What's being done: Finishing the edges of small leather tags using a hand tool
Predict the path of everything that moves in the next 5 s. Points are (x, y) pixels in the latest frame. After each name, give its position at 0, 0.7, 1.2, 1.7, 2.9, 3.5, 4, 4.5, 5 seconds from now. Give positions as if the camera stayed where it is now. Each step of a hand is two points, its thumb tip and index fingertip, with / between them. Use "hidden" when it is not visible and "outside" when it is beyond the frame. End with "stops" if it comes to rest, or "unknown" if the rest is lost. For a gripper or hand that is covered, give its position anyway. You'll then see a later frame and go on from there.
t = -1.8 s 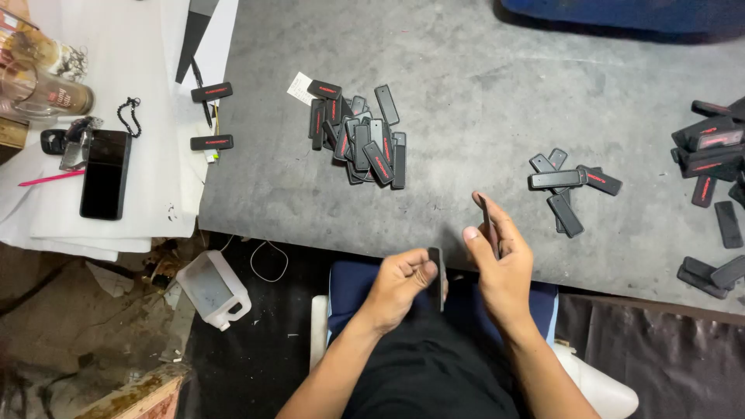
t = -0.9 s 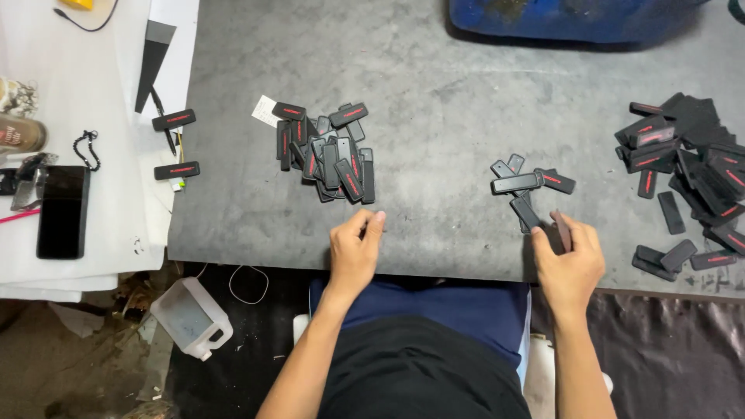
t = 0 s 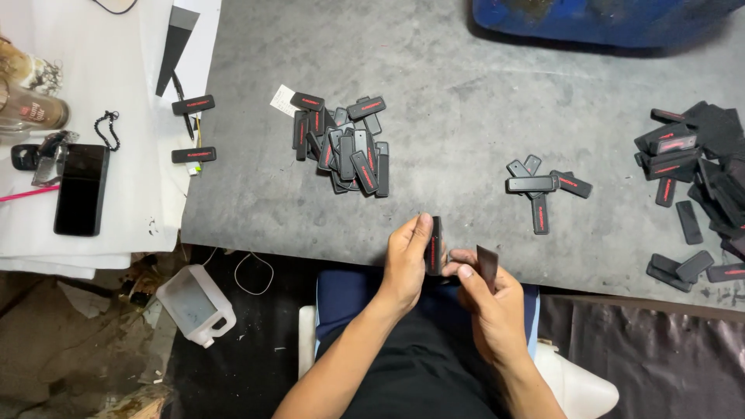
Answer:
black leather tag with red lettering: (434, 246) (427, 261) (421, 275) (422, 273) (418, 275) (420, 266) (417, 264) (416, 275) (420, 281)
small brown sandpaper piece: (487, 267) (445, 285) (451, 258) (453, 252) (444, 269) (429, 294) (435, 280) (448, 263) (452, 259)
left hand: (427, 215)/(432, 243) (427, 233)/(425, 258) (424, 232)/(429, 258) (425, 232)/(429, 257) (427, 238)/(425, 266) (427, 238)/(428, 264) (425, 236)/(429, 261) (426, 235)/(426, 261) (429, 240)/(435, 266)
right hand: (463, 268)/(455, 254) (438, 293)/(424, 276) (444, 274)/(433, 253) (446, 263)/(433, 244) (442, 280)/(424, 260) (426, 307)/(407, 290) (434, 294)/(414, 275) (441, 279)/(425, 256) (450, 266)/(432, 250)

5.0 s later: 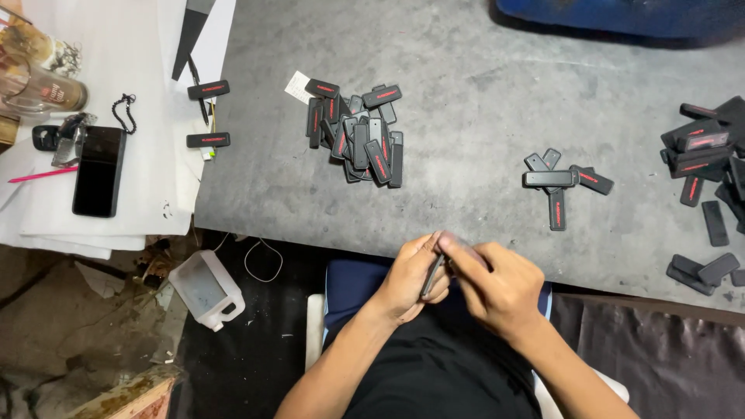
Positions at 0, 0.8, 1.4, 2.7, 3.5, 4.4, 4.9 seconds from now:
black leather tag with red lettering: (433, 272) (434, 268) (432, 266) (439, 259) (446, 263) (442, 268) (441, 269)
small brown sandpaper piece: (466, 251) (445, 291) (442, 292) (488, 249) (469, 265) stops
left hand: (442, 232)/(448, 259) (439, 241)/(432, 267) (436, 238)/(430, 261) (441, 245)/(443, 251) (457, 263)/(458, 262) (463, 269)/(449, 281) (462, 269)/(456, 276)
right hand: (464, 259)/(446, 242) (443, 306)/(425, 285) (439, 309)/(422, 287) (487, 261)/(477, 236) (474, 278)/(465, 252) stops

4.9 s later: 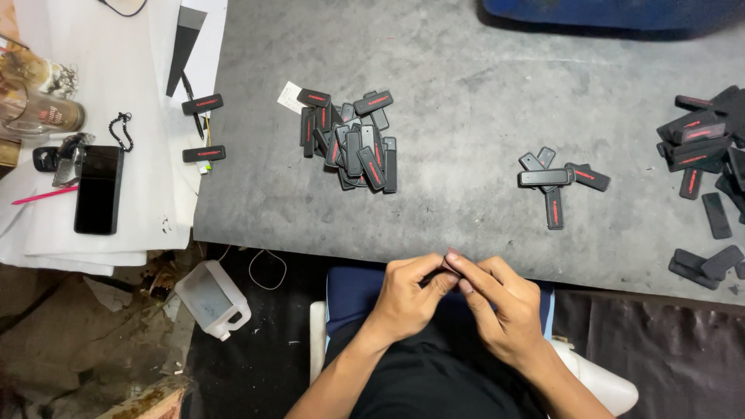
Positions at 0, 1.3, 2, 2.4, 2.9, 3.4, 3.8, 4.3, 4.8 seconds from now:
black leather tag with red lettering: (435, 274) (435, 272) (431, 266) (433, 275) (438, 287) (438, 280) (425, 256) (428, 262) (425, 275)
small brown sandpaper piece: (459, 269) (463, 269) (474, 253) (464, 264) (466, 273) (478, 257) (454, 276) (442, 283) (449, 258)
left hand: (456, 274)/(451, 280) (448, 271)/(453, 269) (431, 257)/(433, 274) (432, 262)/(440, 274) (438, 276)/(450, 283) (461, 289)/(453, 277) (414, 232)/(425, 254) (428, 240)/(426, 265) (431, 243)/(433, 268)
right hand: (466, 282)/(455, 257) (465, 282)/(454, 259) (465, 266)/(456, 246) (459, 278)/(446, 259) (462, 288)/(448, 270) (460, 277)/(461, 234) (440, 289)/(441, 257) (436, 298)/(422, 278) (452, 262)/(440, 242)

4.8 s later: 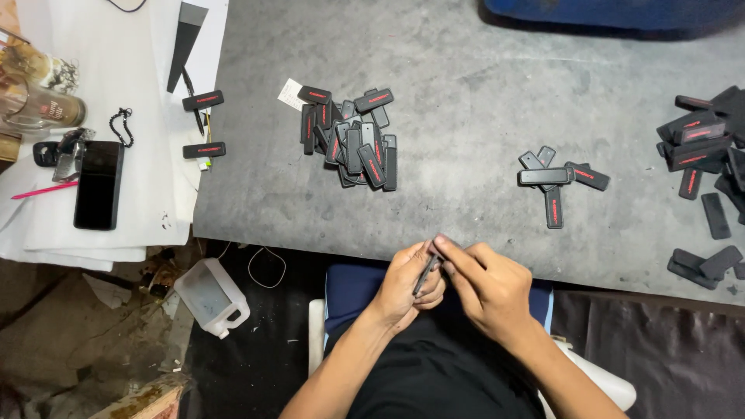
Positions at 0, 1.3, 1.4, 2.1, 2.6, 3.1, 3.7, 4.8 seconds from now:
black leather tag with red lettering: (425, 274) (430, 253) (432, 245) (428, 261) (425, 264) (428, 257) (427, 255) (424, 269)
small brown sandpaper piece: (449, 256) (452, 255) (440, 273) (453, 250) (451, 255) (429, 286) (432, 282) (461, 245)
left hand: (431, 241)/(433, 266) (437, 222)/(443, 245) (436, 221)/(442, 248) (434, 228)/(432, 250) (431, 229)/(433, 253) (434, 232)/(428, 262) stops
right hand: (452, 260)/(441, 240) (447, 273)/(435, 252) (441, 291)/(422, 271) (450, 262)/(438, 236) (447, 270)/(436, 248) (427, 304)/(412, 281) (431, 300)/(414, 279) (452, 260)/(443, 234)

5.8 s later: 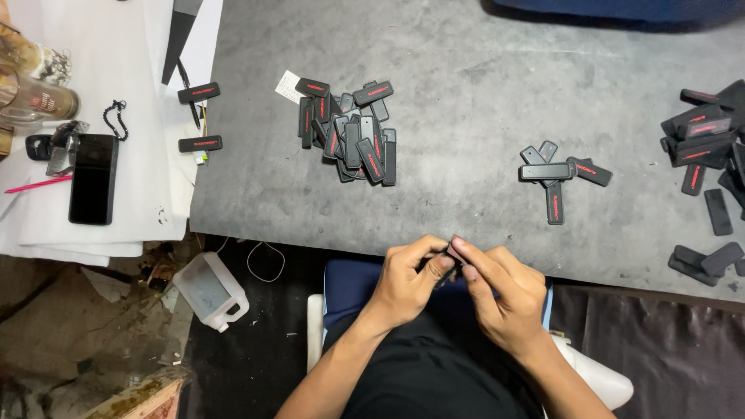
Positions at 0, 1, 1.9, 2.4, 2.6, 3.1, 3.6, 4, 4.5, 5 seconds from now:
black leather tag with red lettering: (441, 263) (429, 256) (416, 250) (426, 273) (422, 275) (422, 274) (423, 263) (436, 268) (432, 254) (431, 266)
small brown sandpaper piece: (461, 256) (459, 267) (459, 272) (460, 253) (446, 268) (454, 262) (438, 287) (484, 238) (483, 264) (479, 280)
left hand: (453, 259)/(455, 257) (442, 257)/(438, 255) (418, 243)/(422, 254) (424, 244)/(436, 261) (423, 245)/(429, 265) (425, 241)/(436, 264) (422, 239)/(435, 256) (439, 244)/(446, 257) (452, 261)/(434, 253) (439, 270)/(431, 261)
right hand: (470, 267)/(460, 242) (471, 274)/(457, 254) (468, 279)/(455, 259) (453, 272)/(446, 247) (443, 288)/(432, 264) (445, 279)/(436, 257) (439, 306)/(423, 284) (477, 238)/(474, 205) (463, 267)/(484, 224) (483, 286)/(469, 264)

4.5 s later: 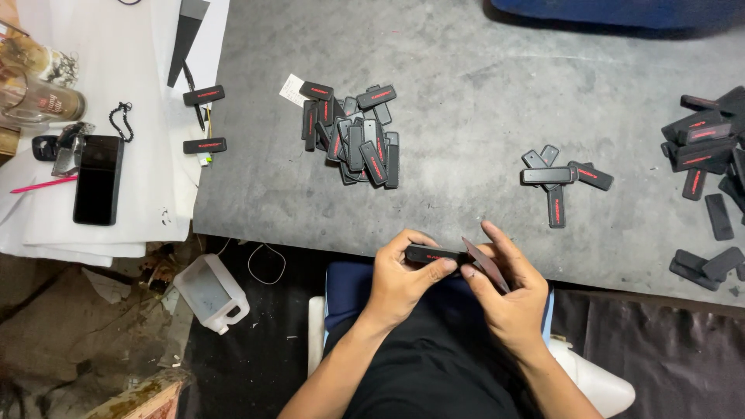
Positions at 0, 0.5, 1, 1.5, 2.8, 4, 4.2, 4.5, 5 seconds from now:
black leather tag with red lettering: (434, 255) (434, 266) (426, 233) (360, 142) stops
black leather tag with red lettering: (556, 206) (556, 206) (556, 206) (556, 206) (511, 240) (442, 256) (440, 261) (438, 270) (436, 267)
small brown sandpaper piece: (485, 265) (482, 280) (486, 238) (494, 244) (528, 246) (451, 278) (458, 264) (465, 251) (463, 248)
left hand: (454, 262)/(437, 254) (442, 270)/(434, 262) (417, 238)/(423, 228) (349, 145)/(331, 121) (482, 226)/(498, 225) (445, 230)/(453, 250) (446, 230)/(455, 252) (447, 233)/(450, 256) (445, 230)/(445, 254)
right hand: (466, 268)/(486, 225) (485, 287)/(472, 264) (491, 249)/(482, 226) (497, 254)/(491, 233) (518, 255)/(528, 232) (444, 292)/(432, 275) (450, 278)/(442, 258) (458, 264)/(451, 242) (460, 256)/(451, 234)

